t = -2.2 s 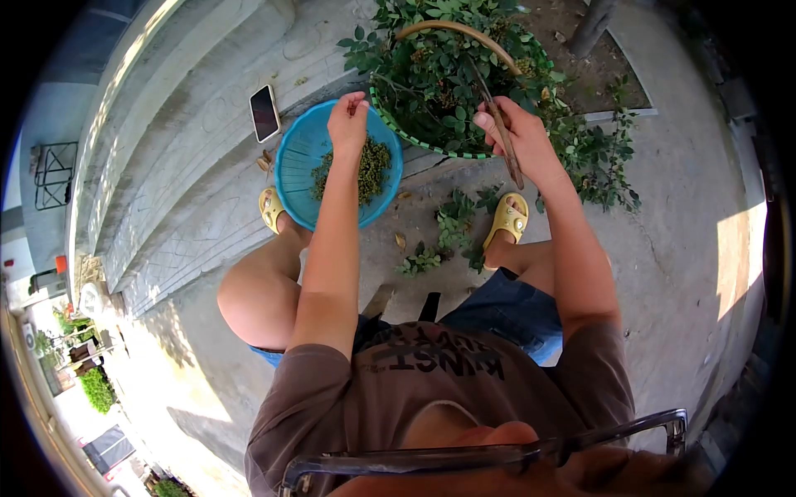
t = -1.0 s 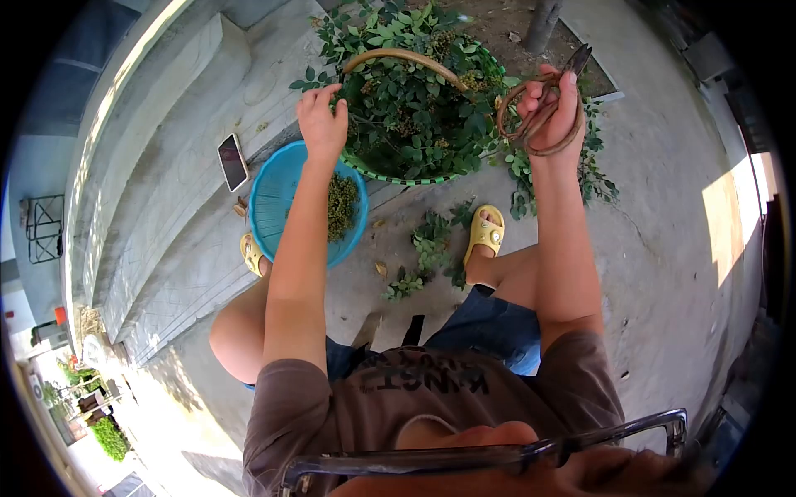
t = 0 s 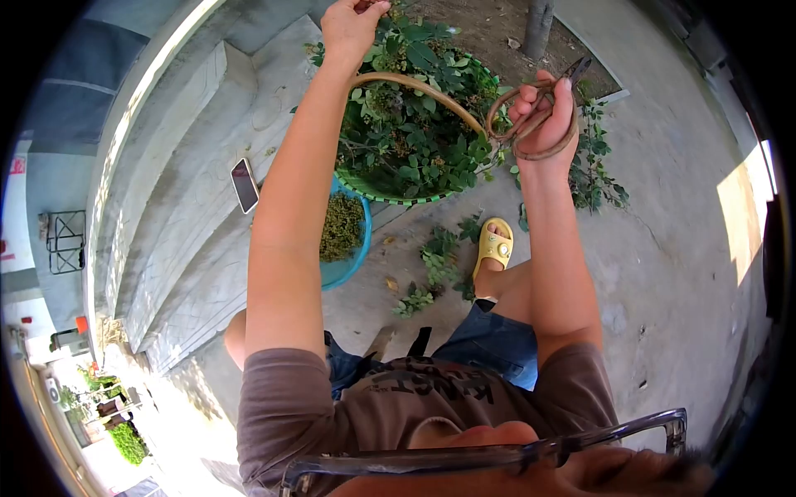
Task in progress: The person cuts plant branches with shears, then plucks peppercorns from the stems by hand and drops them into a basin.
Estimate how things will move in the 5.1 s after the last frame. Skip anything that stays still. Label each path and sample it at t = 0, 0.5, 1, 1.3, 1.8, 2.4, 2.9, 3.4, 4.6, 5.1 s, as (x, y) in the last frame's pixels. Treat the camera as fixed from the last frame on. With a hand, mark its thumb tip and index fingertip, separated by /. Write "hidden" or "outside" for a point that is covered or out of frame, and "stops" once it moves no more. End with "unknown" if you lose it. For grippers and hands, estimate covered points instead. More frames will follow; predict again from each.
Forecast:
rusty loop-handled shears: (540, 109) (512, 105) (505, 103) (496, 100) (495, 96) (452, 136) (387, 182) (372, 208) (371, 210) (370, 216)
dark leafy pepper branch: (404, 45) (380, 25) (404, 43) (425, 57) hidden hidden hidden hidden hidden hidden
pale-leaved peppercorn sprig: hidden hidden hidden (424, 35) (406, 22) (377, 178) (340, 247) (356, 256) (352, 257) (349, 266)
left hand: (383, 5)/(383, 4) outside (386, 30)/(386, 29) (421, 52)/(414, 41) (379, 14)/(377, 11) (355, 170)/(349, 162) (329, 241)/(326, 226) (339, 241)/(338, 228) (342, 242)/(335, 236) (339, 244)/(332, 239)
right hand: (566, 83)/(539, 76) (530, 75)/(504, 74) (523, 71)/(495, 72) (516, 72)/(489, 70) (503, 70)/(482, 71) (421, 138)/(434, 106) (359, 202)/(364, 157) (348, 232)/(343, 192) (351, 234)/(344, 194) (357, 235)/(344, 199)

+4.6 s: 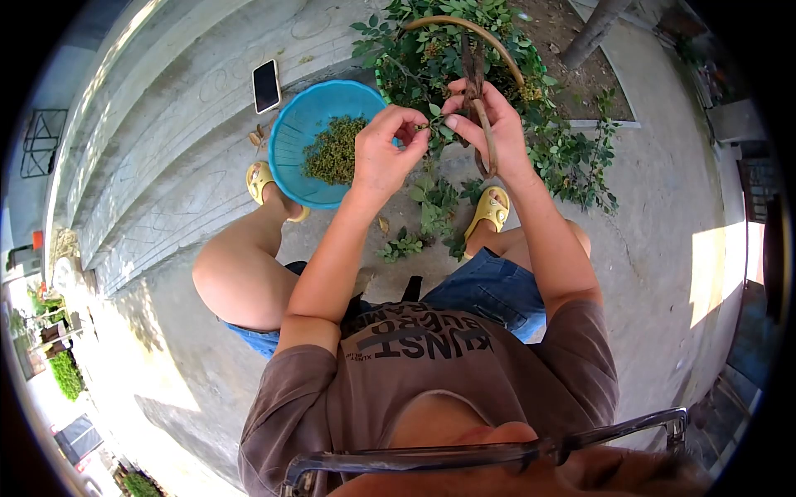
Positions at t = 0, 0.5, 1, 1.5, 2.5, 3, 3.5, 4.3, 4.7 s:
rusty loop-handled shears: (476, 107) (472, 113) (472, 110) (466, 111) (509, 100) (515, 97) (511, 98) (511, 96) (495, 98)
pale-leaved peppercorn sprig: (434, 147) (429, 154) (414, 197) (419, 199) (506, 165) (490, 161) (478, 159) (461, 156) (433, 173)
small peppercorn cluster: hidden hidden hidden (423, 154) (391, 129) hidden hidden hidden hidden
left hand: (423, 132)/(420, 123) (422, 131)/(421, 123) (423, 143)/(425, 136) (423, 147)/(423, 141) (381, 122)/(398, 125) (352, 120)/(357, 114) (461, 153)/(459, 144) (448, 144)/(445, 143) (427, 137)/(422, 134)
right hand: (448, 122)/(453, 86) (451, 126)/(453, 89) (448, 133)/(445, 99) (448, 135)/(441, 100) (500, 104)/(495, 74) (505, 100)/(502, 70) (497, 98)/(502, 68) (484, 104)/(497, 74) (468, 105)/(472, 82)

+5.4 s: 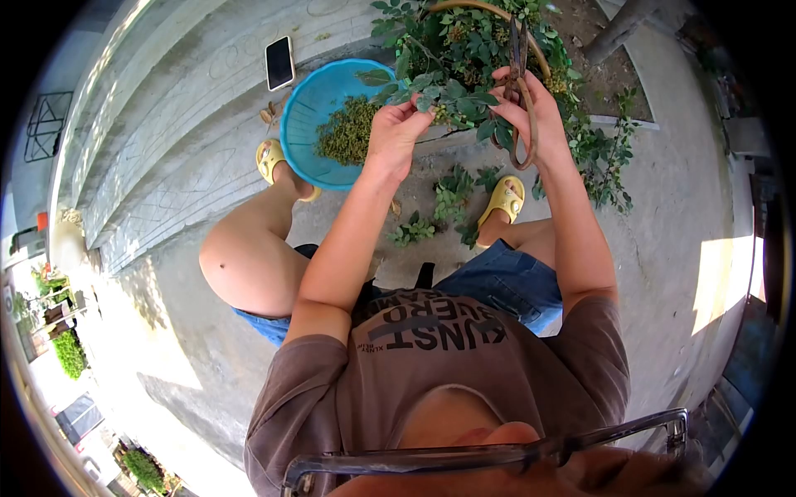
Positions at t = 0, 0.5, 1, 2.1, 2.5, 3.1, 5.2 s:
rusty loop-handled shears: (519, 96) (535, 93) (543, 90) (508, 95) (505, 98) (529, 103) (605, 83)
dark-leaved peppercorn sprig: (442, 99) (452, 66) (458, 63) (470, 48) (470, 48) (470, 48) hidden
small peppercorn cluster: (439, 114) (400, 101) (405, 101) (459, 125) (460, 132) (447, 123) hidden
left hand: (430, 110)/(432, 107) (394, 100)/(400, 93) (402, 100)/(405, 95) (449, 122)/(453, 117) (454, 123)/(460, 127) (437, 113)/(456, 118) outside
right hand: (493, 100)/(495, 76) (512, 88)/(516, 71) (519, 88)/(525, 69) (480, 104)/(490, 75) (478, 102)/(484, 77) (513, 133)/(506, 90) (615, 65)/(609, 60)

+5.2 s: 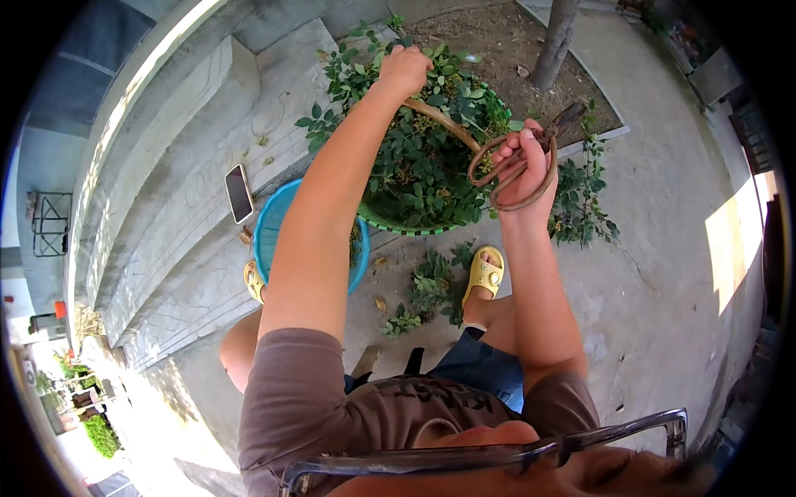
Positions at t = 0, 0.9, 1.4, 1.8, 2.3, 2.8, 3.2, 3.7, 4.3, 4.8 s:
rusty loop-handled shears: (525, 159) (585, 165) (632, 194) (631, 197) (623, 195) (595, 185) (514, 192) (355, 274) (340, 272) (329, 270)
green woven basket of leafy branches: (423, 152) (428, 147) (471, 117) (473, 127) (455, 141) (435, 147) (425, 149) stops
left hand: (424, 68)/(427, 66) (461, 100)/(436, 93) (456, 30)/(442, 46) (463, 32)/(459, 45) (441, 89)/(443, 91) (428, 110)/(435, 107) (382, 147)/(389, 137) (275, 223)/(277, 214) (320, 220)/(326, 213) (289, 210)/(290, 202)
right hand: (530, 132)/(525, 123) (592, 141)/(591, 133) (635, 165)/(636, 156) (635, 168)/(638, 159) (626, 165)/(628, 155) (585, 155)/(589, 141) (487, 186)/(497, 155) (371, 274)/(364, 258) (346, 265)/(346, 262) (335, 147)/(337, 143)

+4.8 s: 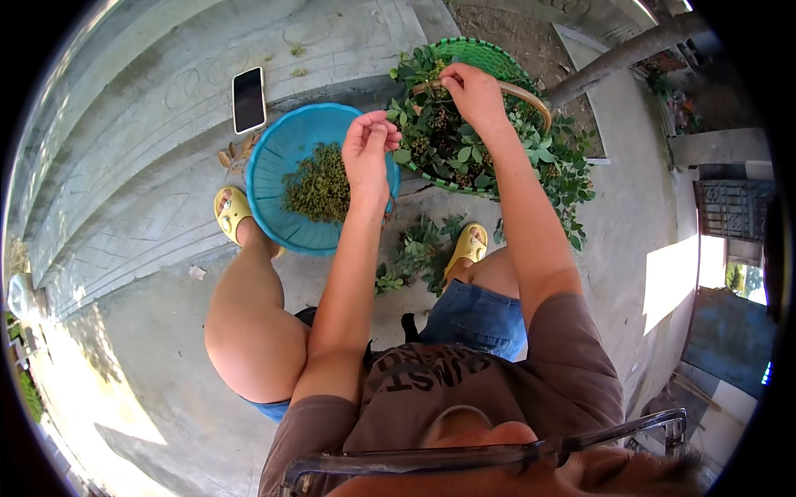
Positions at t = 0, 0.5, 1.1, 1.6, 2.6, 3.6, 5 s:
leafy stem with green peppercorns: (435, 77) (474, 91) (512, 119) (509, 121) (497, 128) (489, 126) (507, 150)
left hand: (381, 123)/(384, 115) (414, 134)/(419, 128) (496, 130)/(498, 123) (495, 137)/(496, 133) (490, 150)/(488, 145) (484, 149)/(483, 146) (496, 167)/(490, 163)
right hand: (443, 83)/(442, 80) (485, 77)/(487, 73) (525, 109)/(521, 105) (527, 117)/(533, 107) (511, 148)/(514, 139) (539, 149)/(535, 140) (528, 169)/(527, 160)

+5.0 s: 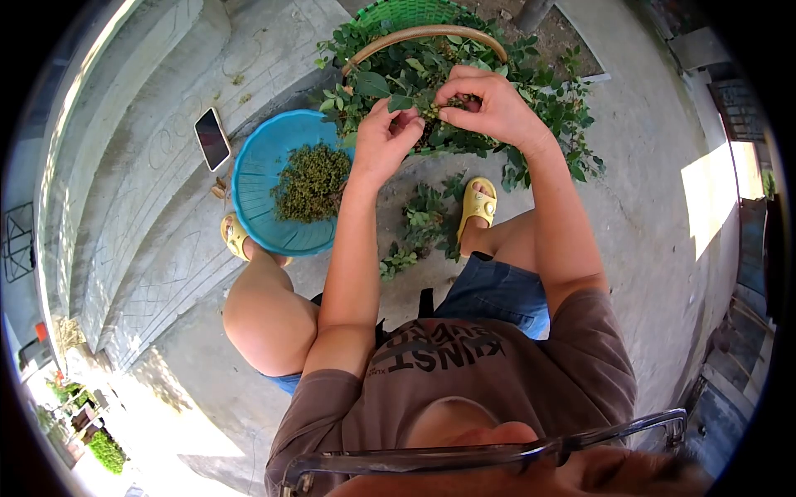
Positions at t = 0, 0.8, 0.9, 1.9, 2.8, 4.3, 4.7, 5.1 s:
leafy stem with green peppercorns: (410, 102) (418, 95) (417, 95) (421, 114) (410, 112) (392, 181) (408, 192) (391, 191)
bunch of green peppercorns: (455, 102) (457, 104) (456, 104) (458, 89) (422, 108) (454, 149) (423, 158) (424, 156)
left hand: (420, 122)/(413, 120) (425, 122)/(419, 121) (426, 120)/(420, 120) (403, 109)/(397, 105) (405, 115)/(392, 114) (386, 172)/(384, 173) (415, 187)/(412, 186) (386, 185)/(383, 185)
right hand: (449, 112)/(445, 102) (442, 115)/(444, 110) (444, 113)/(445, 106) (459, 79)/(453, 80) (420, 109)/(423, 112) (456, 152)/(450, 156) (421, 163)/(415, 160) (418, 171)/(412, 168)

